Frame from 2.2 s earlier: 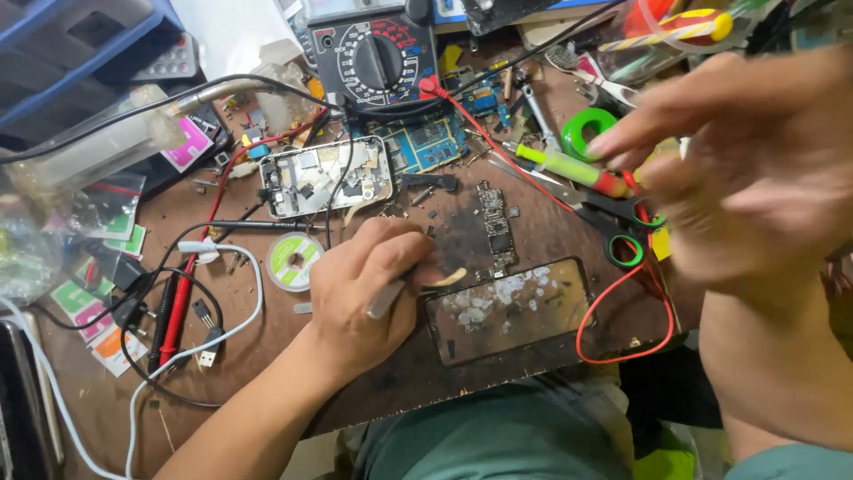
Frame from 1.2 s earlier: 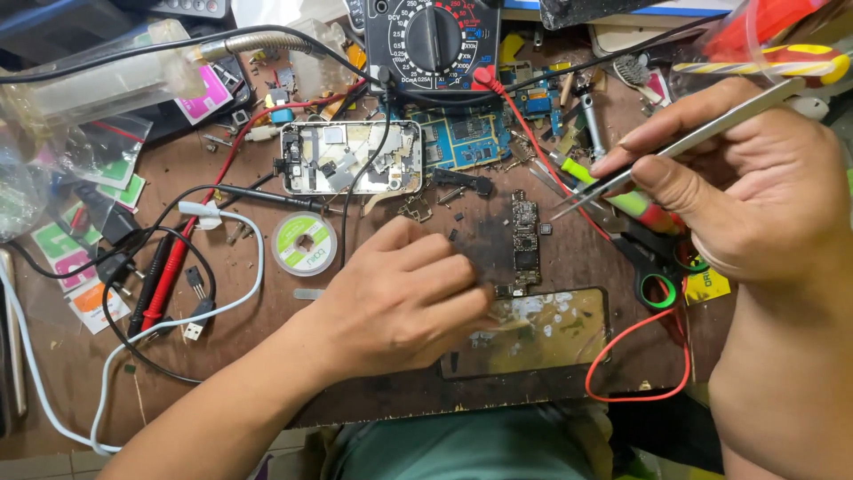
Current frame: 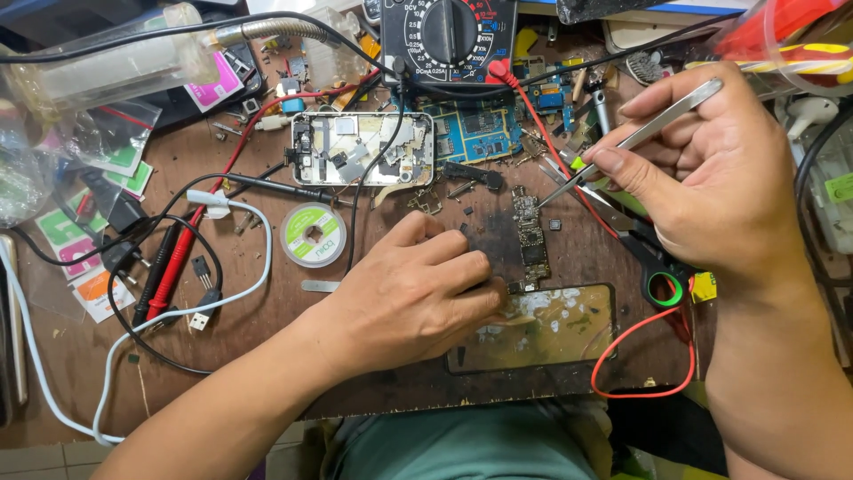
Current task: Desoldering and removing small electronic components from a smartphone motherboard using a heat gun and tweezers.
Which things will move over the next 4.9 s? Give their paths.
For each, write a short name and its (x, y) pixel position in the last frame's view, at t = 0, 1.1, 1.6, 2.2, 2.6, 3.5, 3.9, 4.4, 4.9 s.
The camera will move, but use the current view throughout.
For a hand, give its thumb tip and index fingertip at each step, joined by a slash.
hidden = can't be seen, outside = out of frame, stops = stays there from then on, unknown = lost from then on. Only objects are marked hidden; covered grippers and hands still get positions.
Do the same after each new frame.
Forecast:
silver metal tweezers: (630, 141) (649, 194) (649, 204) (720, 262) (747, 311) (724, 255) (714, 231) (619, 192) (605, 200)
narrow black smartphone motherboard: (530, 237) (534, 237) (529, 234) (567, 239) (598, 246) (528, 237) stops
left hand: (501, 292)/(469, 303) (507, 297)/(506, 293) (505, 297)/(499, 294) (511, 298)/(515, 291) (507, 291)/(498, 296) (499, 296)/(488, 306) (520, 290)/(485, 292) (487, 225)/(480, 223) (487, 223)/(481, 214)
right hand: (596, 154)/(639, 112) (636, 183)/(699, 156) (631, 193)/(692, 172) (682, 239)/(704, 241) (691, 278)/(693, 282) (539, 275)/(568, 271) (675, 218)/(730, 196) (576, 201)/(604, 177) (568, 215)/(608, 185)

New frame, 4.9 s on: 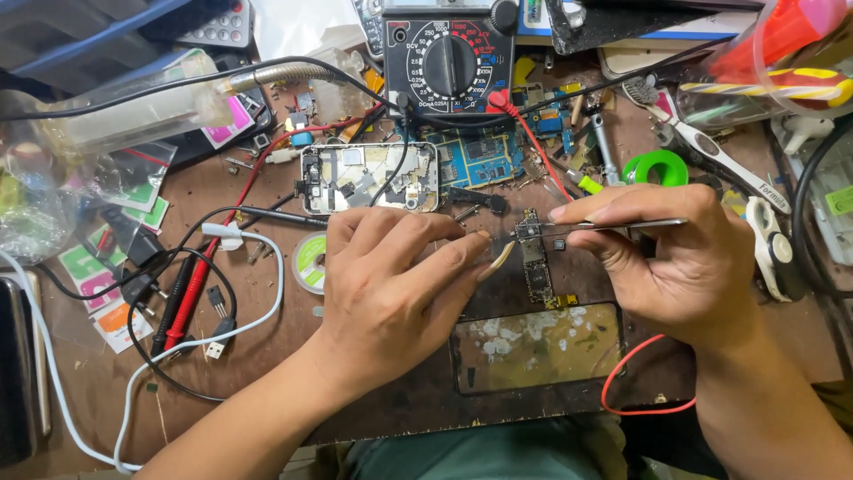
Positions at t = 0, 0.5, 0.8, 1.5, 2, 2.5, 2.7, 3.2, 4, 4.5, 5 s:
silver metal tweezers: (602, 227) (595, 225) (592, 232) (604, 234) (626, 229) (623, 230) (620, 229) (619, 229) (619, 230) (623, 231) (631, 235)
left hand: (489, 252)/(482, 244) (495, 256)/(486, 243) (496, 253)/(487, 241) (496, 258)/(492, 244) (502, 266)/(495, 248) (500, 267)/(480, 267) (499, 267)/(478, 269) (502, 271)/(479, 269) (504, 271)/(474, 277) stops
right hand: (568, 241)/(605, 213) (565, 239)/(603, 208) (561, 242)/(601, 218) (570, 239)/(593, 227) (590, 231)/(600, 235) (589, 234)/(610, 228) (591, 237)/(630, 216) (588, 239)/(633, 215) (587, 239)/(633, 216) (590, 235)/(615, 224) (602, 239)/(633, 226)

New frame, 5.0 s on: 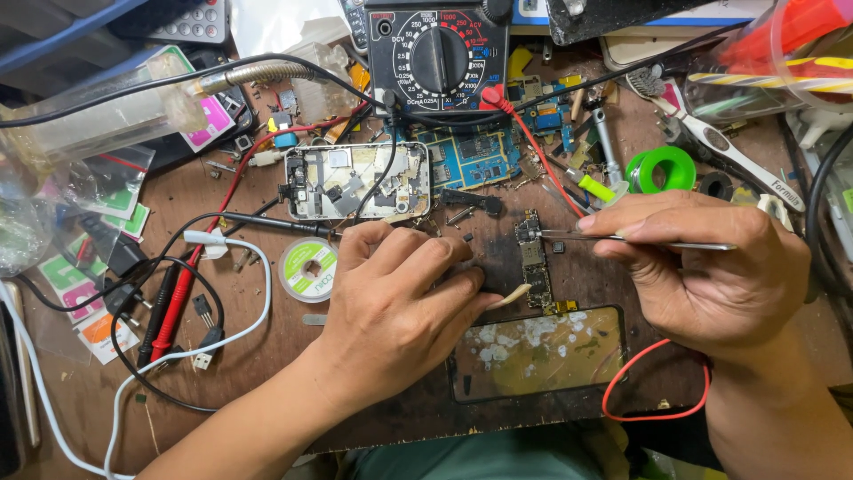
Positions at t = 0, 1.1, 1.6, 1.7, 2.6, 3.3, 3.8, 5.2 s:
silver metal tweezers: (634, 241) (630, 238) (617, 240) (617, 239) (628, 238) (638, 235) (630, 235) (638, 232)
right hand: (603, 244)/(636, 231) (594, 246)/(627, 230) (586, 248)/(631, 226) (584, 249)/(632, 228) (593, 240)/(605, 238) (599, 240)/(625, 227) (595, 242)/(636, 220) (597, 234)/(616, 227)

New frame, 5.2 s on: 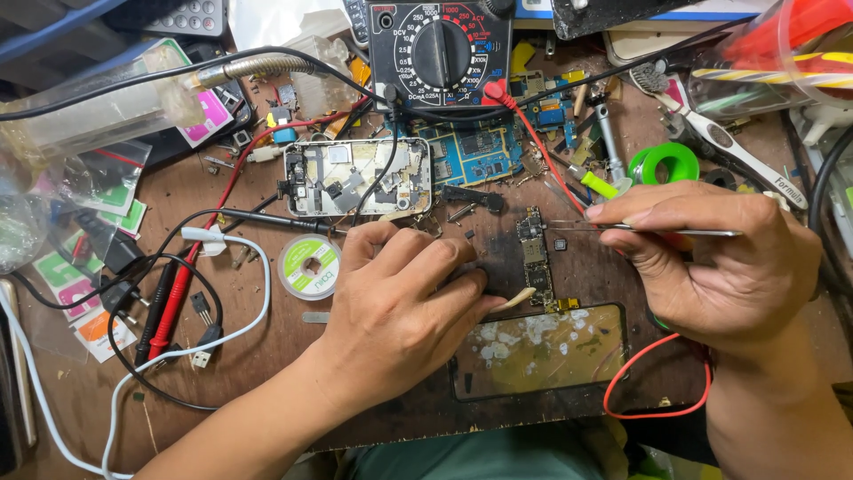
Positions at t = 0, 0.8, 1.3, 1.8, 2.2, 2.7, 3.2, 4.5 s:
silver metal tweezers: (642, 229) (641, 228) (634, 246) (601, 264) (597, 267) (587, 268) (593, 268) (620, 333)
left hand: (504, 285)/(465, 294) (503, 287)/(473, 288) (511, 292)/(510, 257) (507, 293)/(499, 264) (507, 294)/(498, 267) (507, 293)/(484, 273) (509, 292)/(481, 277) (513, 303)/(542, 266)
right hand: (601, 231)/(619, 224) (603, 229)/(619, 227) (598, 252)/(629, 242) (569, 273)/(607, 252) (561, 277)/(601, 255) (555, 281)/(591, 257) (559, 280)/(604, 255) (550, 320)/(568, 309)

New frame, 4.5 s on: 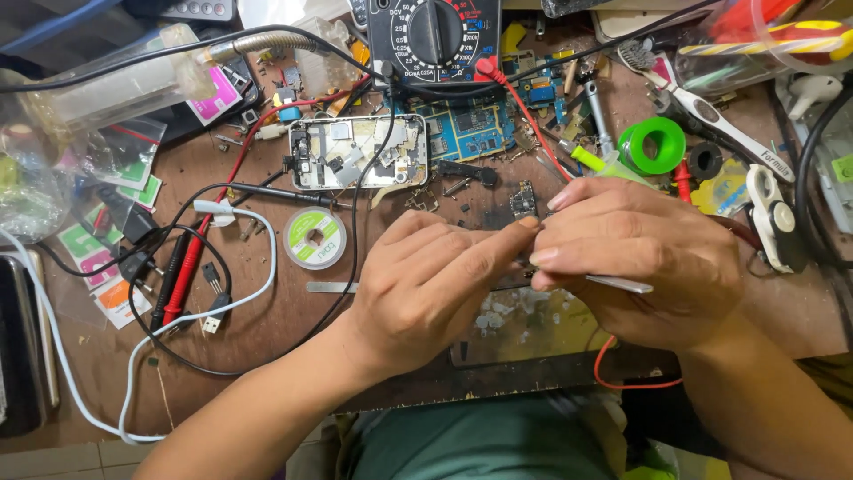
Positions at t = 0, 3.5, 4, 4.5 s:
silver metal tweezers: (600, 279) (439, 270) (436, 276) (432, 253)
dark gray heat gun: hidden hidden (782, 211) (762, 183)
left hand: (501, 256)/(528, 221) (480, 237)/(469, 240) (478, 236)/(465, 245) (477, 228)/(469, 222)

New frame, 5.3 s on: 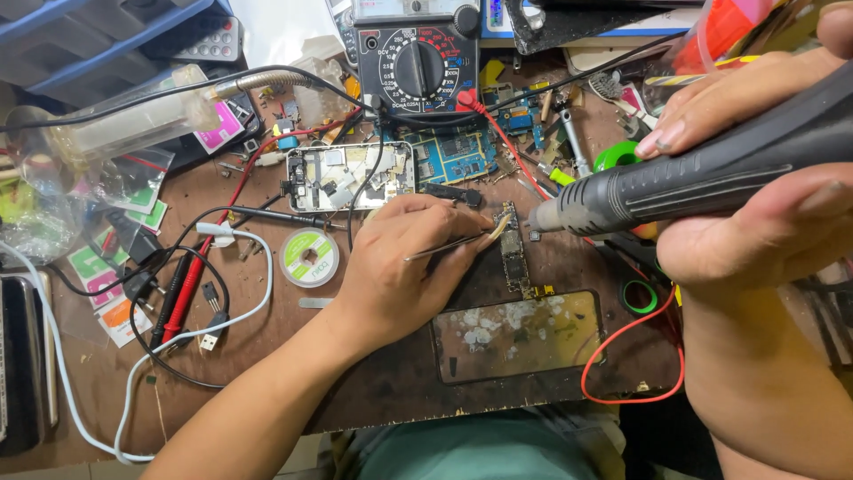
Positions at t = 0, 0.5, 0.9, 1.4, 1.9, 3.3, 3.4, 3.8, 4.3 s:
dark gray heat gun: (706, 173) (687, 174) (688, 175) (694, 180) (683, 181) (683, 182) (683, 182) (687, 183) (694, 182)
right hand: (824, 178)/(714, 88) (795, 187)/(758, 35) (782, 199)/(718, 113) (793, 195)/(683, 145) (798, 190)/(762, 27) (790, 194)/(756, 44) (785, 192)/(750, 47) (795, 199)/(754, 53) (768, 206)/(678, 164)

